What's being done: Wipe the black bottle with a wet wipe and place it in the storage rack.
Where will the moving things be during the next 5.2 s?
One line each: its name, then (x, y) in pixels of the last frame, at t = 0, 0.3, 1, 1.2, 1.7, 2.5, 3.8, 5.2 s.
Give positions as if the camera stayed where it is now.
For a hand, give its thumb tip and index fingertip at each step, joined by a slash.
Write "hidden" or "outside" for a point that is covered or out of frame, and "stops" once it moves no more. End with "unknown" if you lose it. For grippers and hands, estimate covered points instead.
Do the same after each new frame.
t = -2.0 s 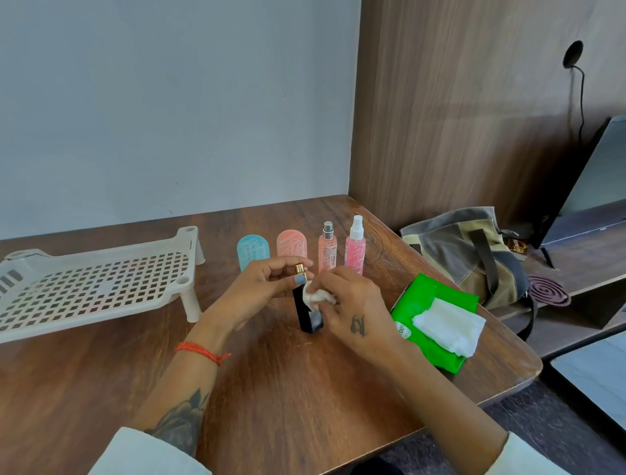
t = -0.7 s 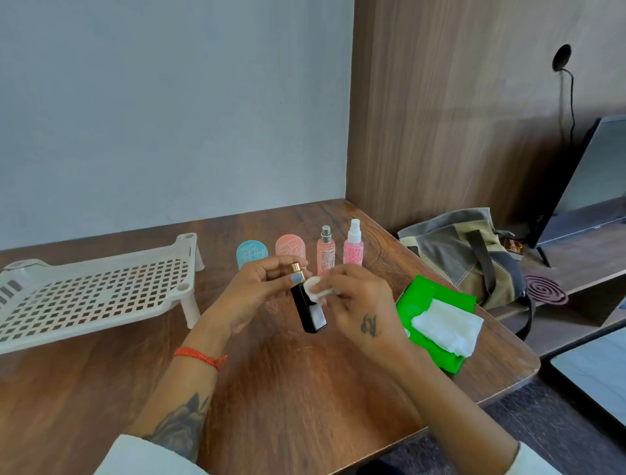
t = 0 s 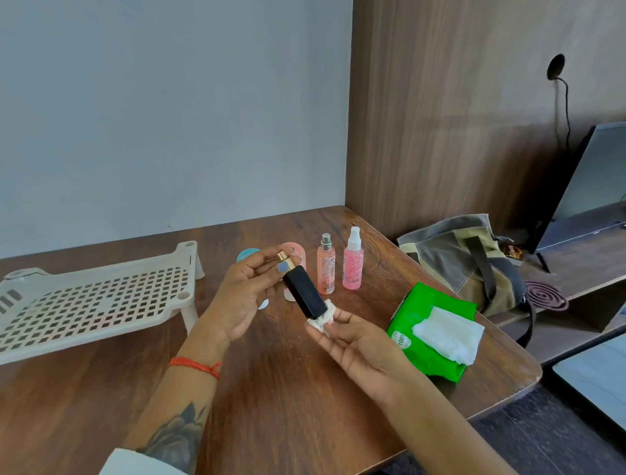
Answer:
black perfume bottle with gold nozzle: (302, 288) (303, 287) (310, 315) (311, 318) (310, 326) (314, 321) (311, 319) (168, 273)
crumpled white wet wipe: (323, 317) (327, 316) (336, 304) (325, 286) (293, 297) (303, 292) (335, 323) (335, 323)
left hand: (284, 264)/(290, 249) (285, 264)/(291, 249) (312, 293)/(319, 273) (313, 302)/(321, 278) (312, 310)/(321, 275) (318, 315)/(316, 288) (288, 270)/(293, 257) (120, 246)/(141, 250)
right hand: (319, 330)/(312, 311) (323, 324)/(321, 309) (335, 304)/(334, 294) (327, 290)/(321, 276) (313, 312)/(299, 310) (311, 283)/(289, 282) (298, 288)/(311, 290) (171, 244)/(165, 248)

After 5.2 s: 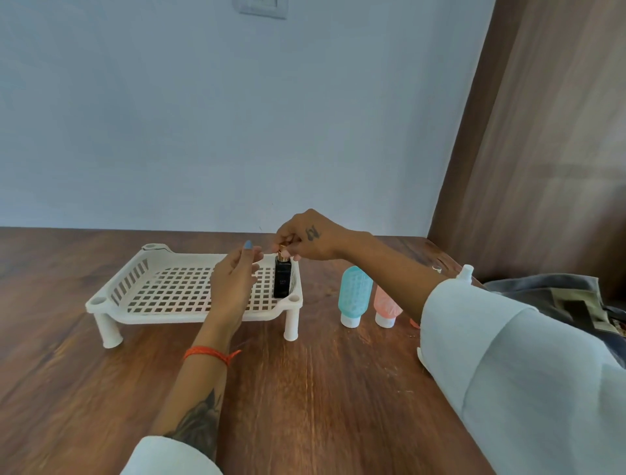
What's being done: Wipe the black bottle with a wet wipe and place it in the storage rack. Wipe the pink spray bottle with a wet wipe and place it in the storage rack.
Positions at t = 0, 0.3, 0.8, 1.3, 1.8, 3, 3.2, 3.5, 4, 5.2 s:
crumpled white wet wipe: (440, 364) (440, 364) (440, 364) (440, 364) (440, 364) (437, 361) (429, 363) (444, 326) (408, 332) (431, 337)
pink spray bottle with white nozzle: (465, 275) (465, 275) (465, 275) (465, 275) (467, 304) (428, 349) (426, 347) (421, 344) (414, 354) (420, 346)
left hand: (246, 241)/(262, 248) (247, 240)/(262, 247) (266, 223)/(263, 209) (428, 284)/(421, 263) (412, 309)/(415, 290) (426, 314)/(431, 299) (422, 315)/(431, 295) (411, 308)/(414, 289) (408, 305)/(401, 288) (414, 314)/(412, 288)
right hand: (288, 248)/(280, 250) (281, 255)/(272, 247) (314, 235)/(311, 212) (458, 251)/(458, 230) (458, 289)/(458, 266) (433, 361)/(421, 341) (438, 361)/(420, 355) (443, 328)/(441, 315) (415, 344)/(409, 328) (429, 340)/(418, 325)

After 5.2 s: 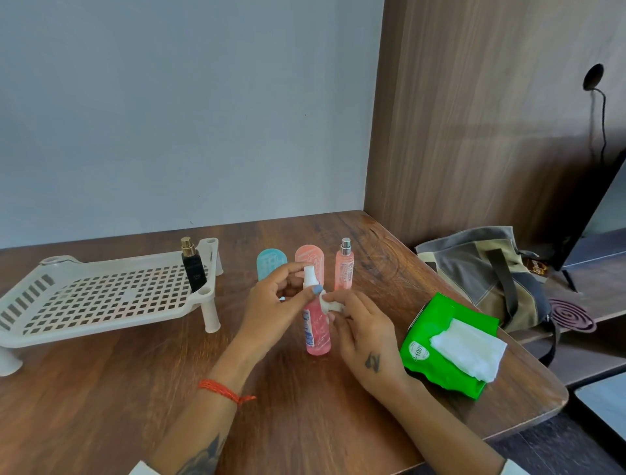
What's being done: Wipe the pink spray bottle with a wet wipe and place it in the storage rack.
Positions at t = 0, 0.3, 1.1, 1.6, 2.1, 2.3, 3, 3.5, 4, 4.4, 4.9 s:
crumpled white wet wipe: (332, 307) (328, 303) (311, 313) (315, 314) (335, 309) (308, 326) (333, 319) (319, 322) (319, 309) (303, 326) (318, 308)
right hand: (330, 309)/(322, 297) (335, 309)/(328, 296) (327, 326)/(313, 311) (327, 321)/(318, 308) (334, 312)/(331, 302) (324, 335)/(313, 325) (335, 324)/(328, 312) (331, 337)/(320, 329) (323, 312)/(321, 297) (317, 339)/(304, 335) (324, 315)/(316, 302)

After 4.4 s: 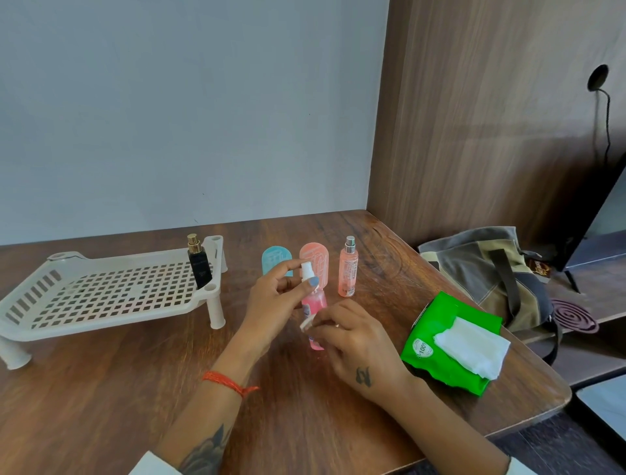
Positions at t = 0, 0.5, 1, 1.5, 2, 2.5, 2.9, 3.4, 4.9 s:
crumpled white wet wipe: (308, 322) (323, 305) (318, 351) (314, 308) (326, 316) (331, 334) (336, 302) (343, 339) (331, 299)
right hand: (322, 335)/(309, 331) (329, 312)/(321, 299) (325, 361)/(315, 356) (329, 317)/(317, 310) (339, 324)/(326, 315) (341, 340)/(328, 334) (344, 309)/(333, 299) (348, 342)/(334, 336) (330, 296)/(321, 293)

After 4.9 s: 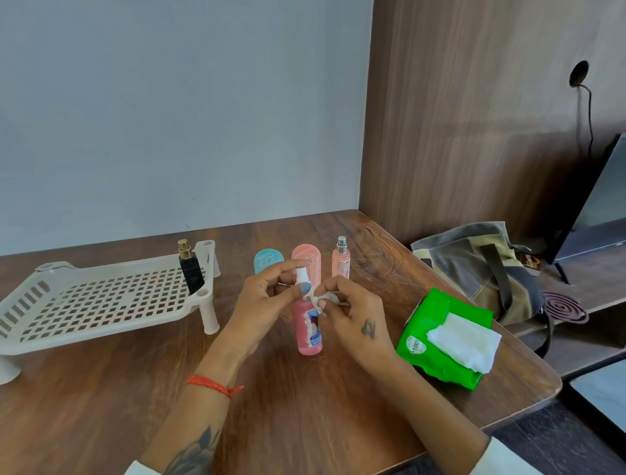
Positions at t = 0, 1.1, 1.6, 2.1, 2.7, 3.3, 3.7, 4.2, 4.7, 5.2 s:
crumpled white wet wipe: (324, 300) (327, 295) (336, 320) (344, 340) (342, 312) (336, 331) (326, 283) (315, 284) (309, 278) (342, 287)
pink spray bottle with white nozzle: (307, 317) (318, 312) (318, 308) (317, 308) (317, 302) (310, 297) (321, 316) (320, 321) (320, 325) (319, 316)
left hand: (307, 284)/(305, 261) (316, 289)/(313, 259) (316, 289)/(310, 262) (313, 286)/(308, 262) (308, 279)/(305, 254) (301, 272)/(296, 246) (317, 296)/(320, 267) (325, 304)/(321, 265) (319, 305)/(315, 271) (330, 303)/(319, 260)
right hand: (323, 297)/(314, 294) (329, 294)/(323, 290) (338, 328)/(332, 323) (346, 349)/(335, 349) (345, 317)/(336, 303) (337, 338)/(331, 324) (334, 290)/(326, 277) (332, 315)/(315, 296) (309, 289)/(297, 288) (342, 276)/(332, 280)

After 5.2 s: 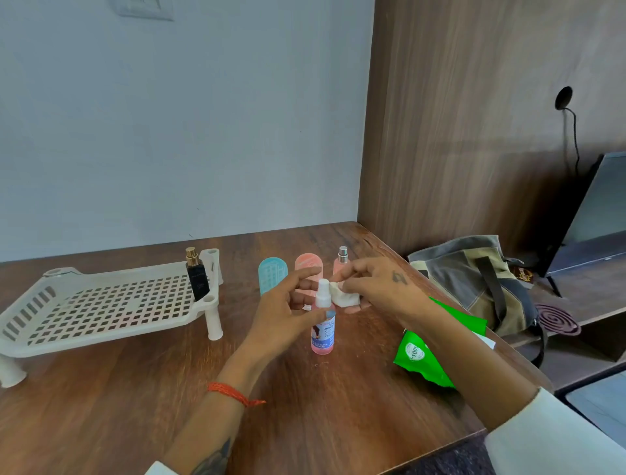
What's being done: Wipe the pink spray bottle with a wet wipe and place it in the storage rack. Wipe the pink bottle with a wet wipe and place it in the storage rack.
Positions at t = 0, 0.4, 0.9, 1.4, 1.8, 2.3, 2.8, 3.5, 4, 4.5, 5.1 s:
crumpled white wet wipe: (343, 295) (345, 334) stops
pink spray bottle with white nozzle: (323, 321) (323, 322) (322, 322) (256, 280) (152, 233) (160, 273) (161, 280) stops
peach-pink bottle with silver nozzle: (341, 261) (341, 261) (341, 261) (341, 261) (341, 261) (341, 261) (341, 261) (341, 261) (341, 261) (333, 285) (303, 331)
left hand: (332, 310)/(322, 268) (329, 301)/(319, 271) (299, 273)/(297, 258) (179, 225)/(178, 209) (119, 252)/(126, 250) (118, 252)/(133, 253) (121, 252)/(130, 249) (239, 235)/(231, 210) (299, 290)/(291, 265) (300, 287)/(291, 264) (303, 294)/(305, 279)
right hand: (344, 284)/(335, 287) (345, 328)/(344, 321) (314, 295)/(311, 278) (256, 246)/(254, 236) (149, 199)/(150, 188) (150, 246)/(150, 237) (150, 253)/(152, 244) (246, 222)/(249, 201) (343, 270)/(340, 244) (331, 272)/(333, 246) (306, 306)/(313, 266)

